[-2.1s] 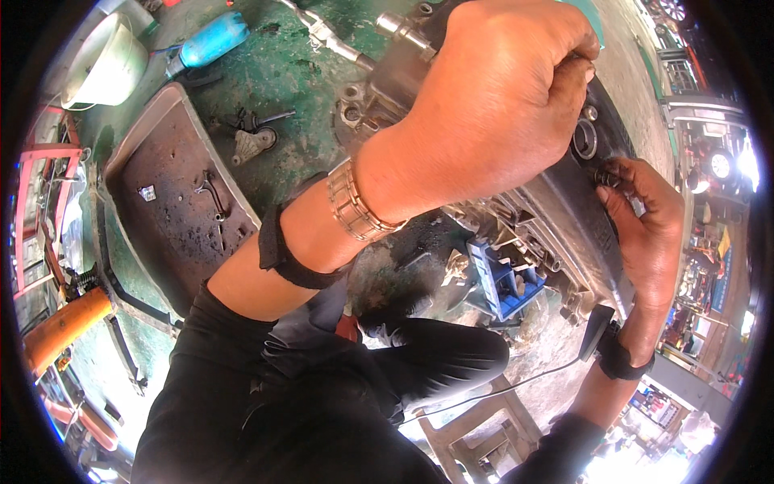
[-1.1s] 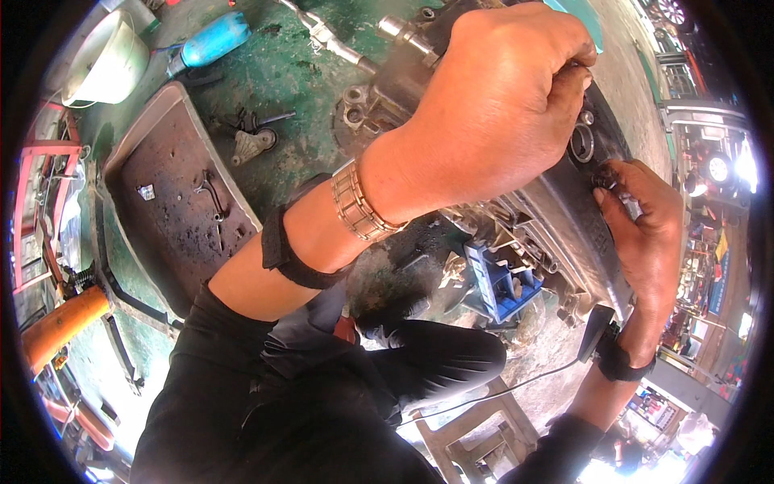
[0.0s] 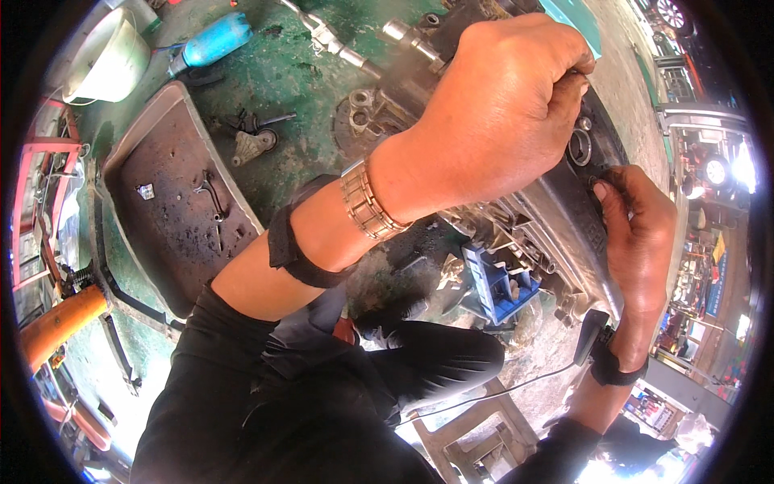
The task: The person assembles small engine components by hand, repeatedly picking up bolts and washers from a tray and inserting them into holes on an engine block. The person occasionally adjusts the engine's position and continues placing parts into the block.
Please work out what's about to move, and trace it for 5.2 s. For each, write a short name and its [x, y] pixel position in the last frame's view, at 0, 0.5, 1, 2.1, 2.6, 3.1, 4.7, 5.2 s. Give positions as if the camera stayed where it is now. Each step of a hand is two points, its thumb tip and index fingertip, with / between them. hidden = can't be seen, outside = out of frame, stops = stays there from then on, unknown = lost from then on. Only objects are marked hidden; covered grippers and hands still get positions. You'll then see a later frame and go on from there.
dark bolt with washer: [601, 179] hidden hidden [610, 202] [606, 206] [597, 198] [612, 203] [610, 201]
left hand: [580, 78]/[579, 74] [580, 72]/[582, 71] [570, 72]/[583, 71] [569, 76]/[579, 65] [549, 74]/[560, 67] [534, 74]/[548, 66] [485, 77]/[512, 79] [476, 74]/[513, 82]
right hand: [602, 185]/[612, 186] [597, 170]/[614, 203] [596, 182]/[613, 193] [609, 212]/[616, 187] [599, 219]/[610, 198] [595, 207]/[603, 189] [607, 211]/[625, 201] [606, 213]/[621, 201]

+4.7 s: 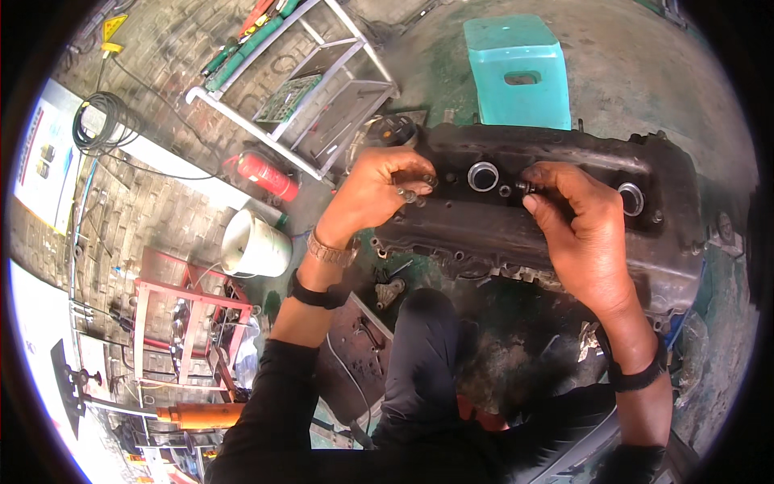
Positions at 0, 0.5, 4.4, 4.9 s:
left hand: [420, 188]/[430, 177] [414, 191]/[432, 178] [395, 364]/[396, 361] [375, 341]/[374, 337]

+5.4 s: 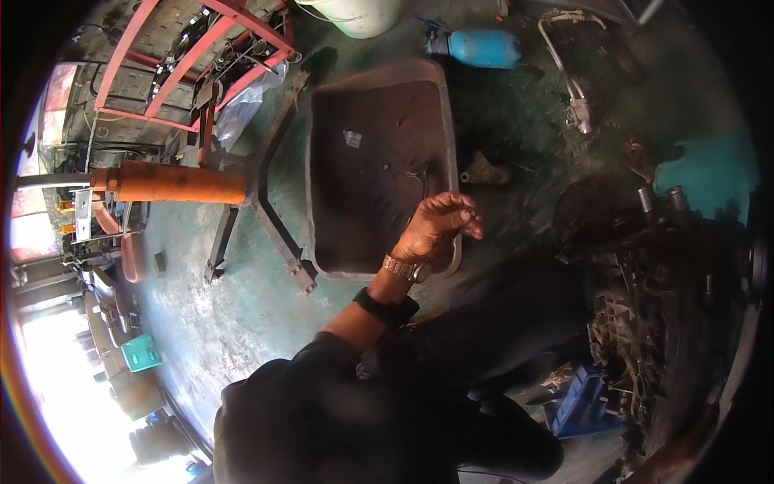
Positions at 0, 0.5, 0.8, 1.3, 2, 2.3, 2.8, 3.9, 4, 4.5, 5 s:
dark bolt with washer: hidden hidden [706, 406] [702, 408] [701, 414] [701, 413] [703, 408] [702, 417] [701, 418] [698, 428] [698, 429]
small silver bolt: [472, 217] [512, 224] [567, 251] [650, 369] [684, 416] [682, 420] [692, 408] [697, 422] stops
left hand: [466, 214]/[471, 206] [499, 219]/[508, 209] [559, 245]/[566, 237] [648, 370]/[659, 352] [682, 416]/[693, 408] [682, 418]/[693, 412] [688, 408]/[700, 398] [699, 420]/[702, 413] stops
right hand: [703, 416]/[716, 403] [699, 400]/[707, 401] [704, 400]/[711, 404] [697, 405]/[708, 408] [696, 409]/[703, 416] [697, 409]/[702, 417] [698, 405]/[702, 411] [697, 420]/[703, 416] [697, 421]/[703, 418] [695, 432]/[703, 425] [693, 433]/[701, 427]

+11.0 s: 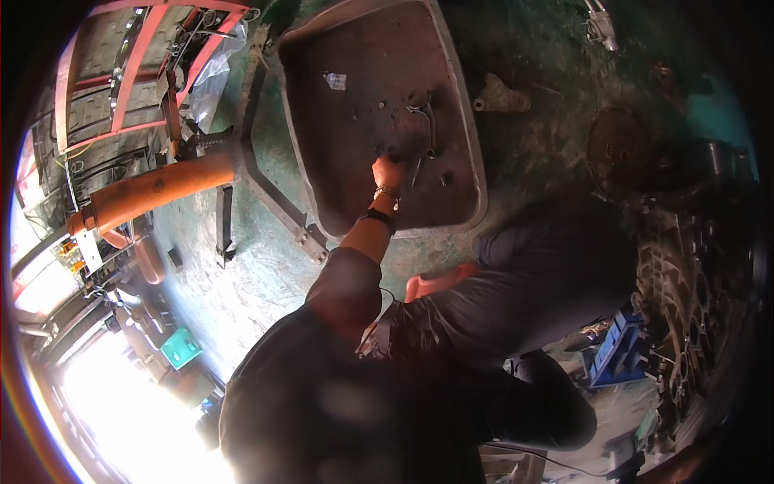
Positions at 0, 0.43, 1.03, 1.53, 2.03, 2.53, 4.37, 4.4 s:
left hand: [401, 162]/[395, 157] [404, 153]/[401, 148] [611, 131]/[623, 105] unknown

